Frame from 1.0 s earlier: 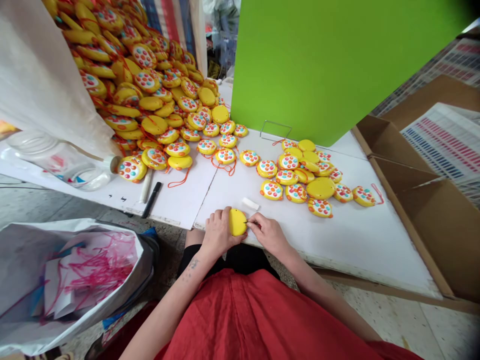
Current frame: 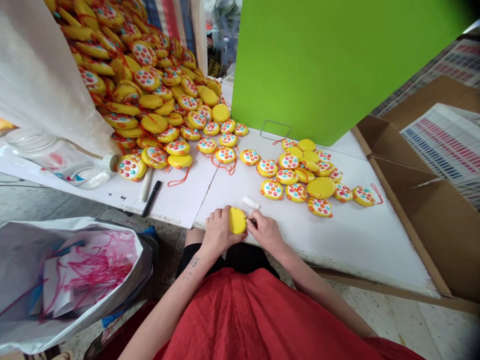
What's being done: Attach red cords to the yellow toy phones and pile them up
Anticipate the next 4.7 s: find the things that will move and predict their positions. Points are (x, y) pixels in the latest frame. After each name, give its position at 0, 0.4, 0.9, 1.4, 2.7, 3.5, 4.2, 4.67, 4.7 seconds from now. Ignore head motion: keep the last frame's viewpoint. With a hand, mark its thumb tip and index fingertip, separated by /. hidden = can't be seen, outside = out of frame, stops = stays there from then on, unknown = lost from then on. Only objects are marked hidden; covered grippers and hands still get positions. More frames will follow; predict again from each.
yellow toy phone: (238, 221) (238, 221) (238, 224) (238, 225) (238, 225) (238, 225) (242, 231) stops
red craft knife: (251, 220) (252, 220) (249, 217) (248, 216) (248, 217) (247, 216) (254, 224) (260, 230) (260, 231)
left hand: (242, 233)/(230, 208) (243, 233)/(230, 208) (242, 239)/(233, 211) (240, 237)/(233, 210) (240, 237)/(234, 210) (240, 237)/(233, 211) (247, 250)/(237, 209) (243, 253)/(244, 216) (243, 253)/(244, 216)
right hand: (250, 222)/(249, 222) (249, 222)/(249, 222) (246, 218)/(244, 217) (244, 216)/(243, 215) (245, 216)/(243, 216) (245, 217)/(244, 216) (250, 223)/(251, 225) (255, 232)/(255, 233) (255, 232)/(255, 233)

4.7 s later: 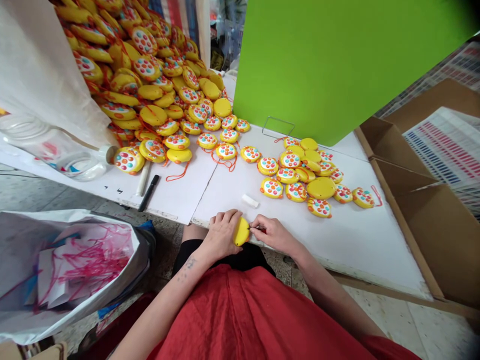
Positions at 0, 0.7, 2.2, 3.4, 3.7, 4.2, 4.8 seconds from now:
yellow toy phone: (241, 231) (242, 232) (241, 230) (241, 230) (241, 230) (239, 224) (253, 214)
red craft knife: (258, 229) (258, 230) (257, 231) (257, 230) (257, 230) (264, 224) (272, 219)
left hand: (240, 251)/(242, 214) (239, 250)/(243, 214) (238, 250)/(243, 215) (239, 247)/(242, 213) (240, 248)/(243, 214) (247, 242)/(239, 206) (251, 213)/(247, 197)
right hand: (253, 231)/(253, 232) (253, 230)/(251, 231) (253, 231)/(251, 232) (252, 230)/(252, 231) (252, 230)/(251, 230) (263, 218)/(261, 205) (262, 210)/(259, 203)

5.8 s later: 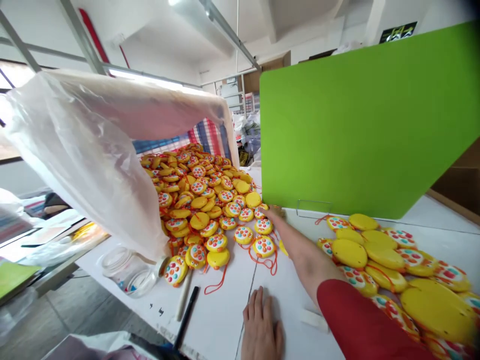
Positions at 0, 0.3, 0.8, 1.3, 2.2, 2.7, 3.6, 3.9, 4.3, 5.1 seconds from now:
yellow toy phone: (280, 234) (282, 252) (287, 302) outside outside (337, 269) stops
yellow toy phone: (263, 246) (263, 246) (263, 246) (263, 246) (263, 246) (280, 290) outside outside (356, 327) (420, 312)
yellow toy phone: (243, 235) (243, 235) (243, 235) (243, 235) (243, 235) (243, 235) (243, 235) (243, 235) (247, 276) (311, 351)
left hand: (273, 324)/(273, 296) (276, 321)/(266, 286) (272, 322)/(265, 298) outside/(294, 330) outside/(297, 332) (301, 328)/(291, 299) outside/(293, 328) outside/(297, 334) (273, 310)/(258, 282) outside/(291, 342)
right hand: (257, 206)/(263, 204) (247, 229)/(254, 225) (291, 306)/(286, 295) outside/(312, 326) outside/(309, 337) (335, 350)/(318, 333) outside/(313, 343) outside/(309, 344) (371, 341)/(351, 316) (326, 352)/(312, 333)

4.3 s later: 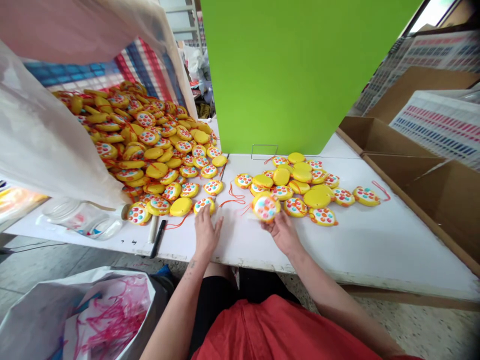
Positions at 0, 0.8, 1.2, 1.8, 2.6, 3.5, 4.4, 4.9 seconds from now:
yellow toy phone: (265, 206) (293, 182) stops
yellow toy phone: (204, 206) (245, 232) (245, 235) (252, 225) (283, 184) stops
yellow toy phone: (181, 207) (181, 207) (181, 207) (181, 207) (198, 207) (239, 234) (272, 186) (287, 202)
left hand: (222, 219)/(211, 205) (239, 245)/(234, 232) (233, 239)/(232, 225) (241, 245)/(229, 223) (194, 207)/(191, 199) (243, 246)/(231, 220) (235, 237)/(232, 225) (167, 221)/(158, 215)
right hand: (274, 214)/(269, 208) (252, 228)/(247, 224) (246, 242)/(245, 228) (263, 216)/(254, 217) (239, 239)/(236, 226) (246, 231)/(241, 220) (269, 202)/(277, 188) (260, 222)/(254, 218)

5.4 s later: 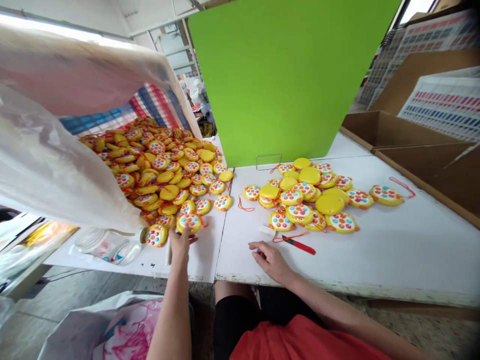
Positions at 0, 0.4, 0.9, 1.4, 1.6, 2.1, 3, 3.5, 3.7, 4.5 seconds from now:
yellow toy phone: (189, 223) (250, 249) (247, 245) (253, 251) (253, 251) (252, 251) (318, 243) stops
yellow toy phone: (223, 202) (223, 202) (223, 202) (223, 202) (223, 202) (223, 202) (223, 202) (230, 208) (230, 221) (227, 228)
left hand: (191, 223)/(181, 221) (247, 250)/(243, 242) (252, 256)/(236, 234) (262, 265)/(246, 237) (263, 262)/(245, 237) (246, 250)/(243, 238) (230, 226)/(231, 224) (232, 212)/(219, 206) (233, 227)/(217, 218) (226, 230)/(216, 219)
right hand: (255, 252)/(249, 246) (258, 245)/(253, 233) (257, 251)/(253, 231) (256, 250)/(253, 243) (259, 246)/(252, 238) (255, 250)/(251, 234) (234, 225)/(234, 214) (238, 219)/(239, 209) (238, 219)/(240, 207) (235, 227)/(230, 218)

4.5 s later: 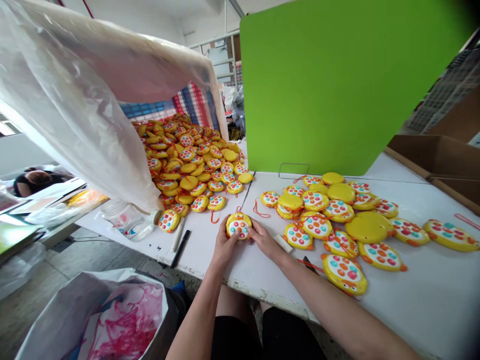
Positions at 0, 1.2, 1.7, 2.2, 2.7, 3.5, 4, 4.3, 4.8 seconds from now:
yellow toy phone: (239, 227) (274, 218) stops
yellow toy phone: (217, 202) (217, 202) (217, 202) (243, 237) (245, 250) (246, 250) (244, 253) stops
yellow toy phone: (245, 177) (245, 178) (235, 205) (241, 211) stops
left hand: (237, 229)/(229, 216) (252, 172)/(244, 167) (248, 196)/(244, 188) (252, 247)/(232, 227) (235, 247)/(235, 234) (245, 264)/(234, 231) (239, 249)/(237, 236) (248, 264)/(234, 233) (239, 249)/(237, 236)
right hand: (247, 229)/(243, 218) (242, 245)/(230, 234) (247, 229)/(242, 217) (247, 225)/(243, 220) (252, 243)/(247, 235) (253, 240)/(247, 233) (251, 248)/(244, 236) stops

